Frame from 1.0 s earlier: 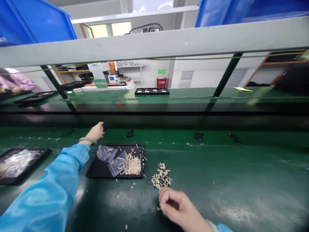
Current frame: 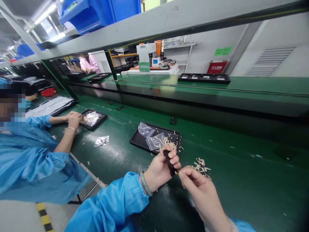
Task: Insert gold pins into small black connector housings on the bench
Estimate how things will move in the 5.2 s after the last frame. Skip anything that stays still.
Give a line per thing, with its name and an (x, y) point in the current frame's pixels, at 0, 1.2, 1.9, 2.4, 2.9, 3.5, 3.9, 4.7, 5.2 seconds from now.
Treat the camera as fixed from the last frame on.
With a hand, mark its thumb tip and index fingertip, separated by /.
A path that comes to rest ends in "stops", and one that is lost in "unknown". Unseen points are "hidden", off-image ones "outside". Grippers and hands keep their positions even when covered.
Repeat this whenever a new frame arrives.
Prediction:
black plastic housing: (169, 162) (168, 161) (166, 165) (168, 163) (167, 162) (166, 162) (178, 161) (174, 164) (176, 163)
left hand: (170, 151)/(168, 149) (168, 147)/(169, 150) (165, 150)/(167, 152) (164, 150)/(166, 151) (165, 154)/(169, 155) (172, 150)/(171, 155) (179, 159)/(181, 159) (178, 165)/(181, 168) (178, 162)/(182, 166)
right hand: (178, 172)/(180, 181) (175, 174)/(176, 181) (178, 174)/(179, 181) (180, 178)/(180, 183) (174, 182)/(171, 180) (180, 177)/(171, 167) (186, 167)/(183, 166) (183, 171)/(187, 179) (187, 163)/(182, 168)

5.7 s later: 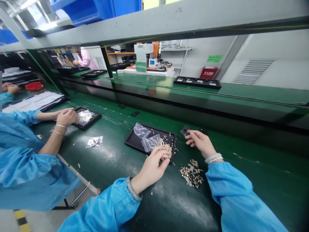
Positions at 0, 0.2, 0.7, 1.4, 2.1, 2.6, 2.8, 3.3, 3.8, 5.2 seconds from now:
black plastic housing: (185, 131) (199, 136) stops
small gold pin: hidden hidden hidden (194, 167) (177, 160) (170, 146) (166, 144) (167, 148) stops
left hand: (168, 159)/(172, 154) (170, 162)/(175, 160) (191, 166)/(190, 169) (195, 168)/(193, 171) (175, 161)/(179, 163) (165, 145)/(163, 150) (164, 145)/(162, 149) (167, 149)/(166, 152) stops
right hand: (189, 130)/(188, 131) (204, 147)/(201, 146) (207, 168)/(206, 171) (196, 172)/(193, 173) (181, 165)/(177, 161) (173, 146)/(173, 147) (172, 146)/(169, 142) (168, 148)/(168, 152) (169, 149)/(169, 149) (166, 148)/(166, 152)

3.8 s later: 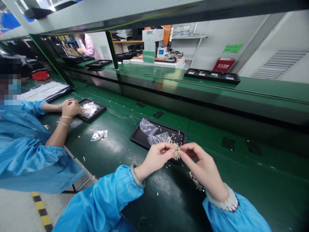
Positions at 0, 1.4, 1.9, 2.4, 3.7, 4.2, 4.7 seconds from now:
black plastic housing: (141, 104) (141, 104) (141, 104) hidden (198, 183) stops
small gold pin: (177, 150) (176, 150) hidden hidden (188, 185) stops
left hand: (175, 150)/(175, 152) (175, 150)/(175, 154) (147, 110)/(148, 111) (151, 106)/(150, 103) (188, 168)/(181, 163) stops
right hand: (180, 151)/(180, 151) (177, 149)/(175, 153) (195, 186)/(197, 191) (192, 187)/(193, 196) (190, 184)/(189, 195) (188, 182)/(188, 194) (190, 184)/(188, 194)

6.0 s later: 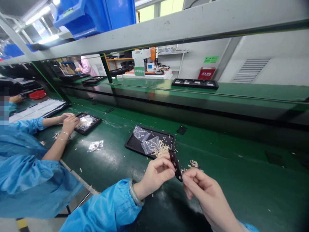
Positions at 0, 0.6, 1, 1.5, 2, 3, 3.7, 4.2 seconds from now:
black plastic housing: (176, 165) (177, 165) (176, 166) (173, 163) (172, 163) (178, 169) (177, 172) (175, 175)
left hand: (176, 173)/(175, 173) (180, 178)/(177, 180) (180, 178)/(177, 180) (178, 174)/(170, 168) (176, 174)/(169, 172) (179, 170)/(178, 167) (177, 172)/(176, 171) (175, 173)/(175, 173)
right hand: (182, 175)/(185, 186) (182, 177)/(182, 185) (181, 179)/(182, 186) (183, 177)/(182, 183) (186, 181)/(181, 178) (183, 174)/(179, 173) (180, 175)/(180, 179) (178, 177)/(178, 181)

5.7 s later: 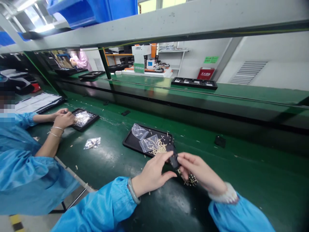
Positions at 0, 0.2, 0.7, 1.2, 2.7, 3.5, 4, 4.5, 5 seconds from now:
black plastic housing: (174, 160) (188, 123) (215, 128) stops
small gold pin: hidden hidden hidden hidden (195, 173) (192, 185) (181, 160) (168, 153) (167, 150)
left hand: (175, 174)/(174, 153) (171, 167)/(170, 149) (182, 167)/(184, 162) (192, 164)/(190, 163) (190, 174)/(195, 176) (196, 185)/(192, 187) (182, 160)/(182, 163) (165, 157)/(170, 156) (162, 150)/(164, 154)
right hand: (176, 157)/(176, 159) (186, 131)/(185, 133) (206, 165)/(202, 165) (203, 165)/(198, 164) (199, 172)/(193, 168) (190, 179)/(191, 186) (185, 161)/(184, 166) (172, 158)/(167, 155) (171, 151)/(169, 152)

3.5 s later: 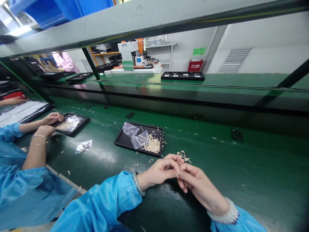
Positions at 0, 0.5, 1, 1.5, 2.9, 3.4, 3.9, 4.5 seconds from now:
small gold pin: (178, 175) (168, 152) (155, 147) (155, 144) (150, 141) stops
left hand: (181, 174)/(179, 176) (167, 152)/(169, 155) (152, 151)/(157, 150) (149, 146)/(152, 149) (148, 141)/(149, 145) (149, 144)/(152, 144) (148, 145)/(150, 146) (147, 145)/(150, 146)
right hand: (176, 169)/(178, 176) (170, 153)/(170, 158) (159, 152)/(155, 149) (158, 145)/(156, 146) (153, 142)/(152, 141) stops

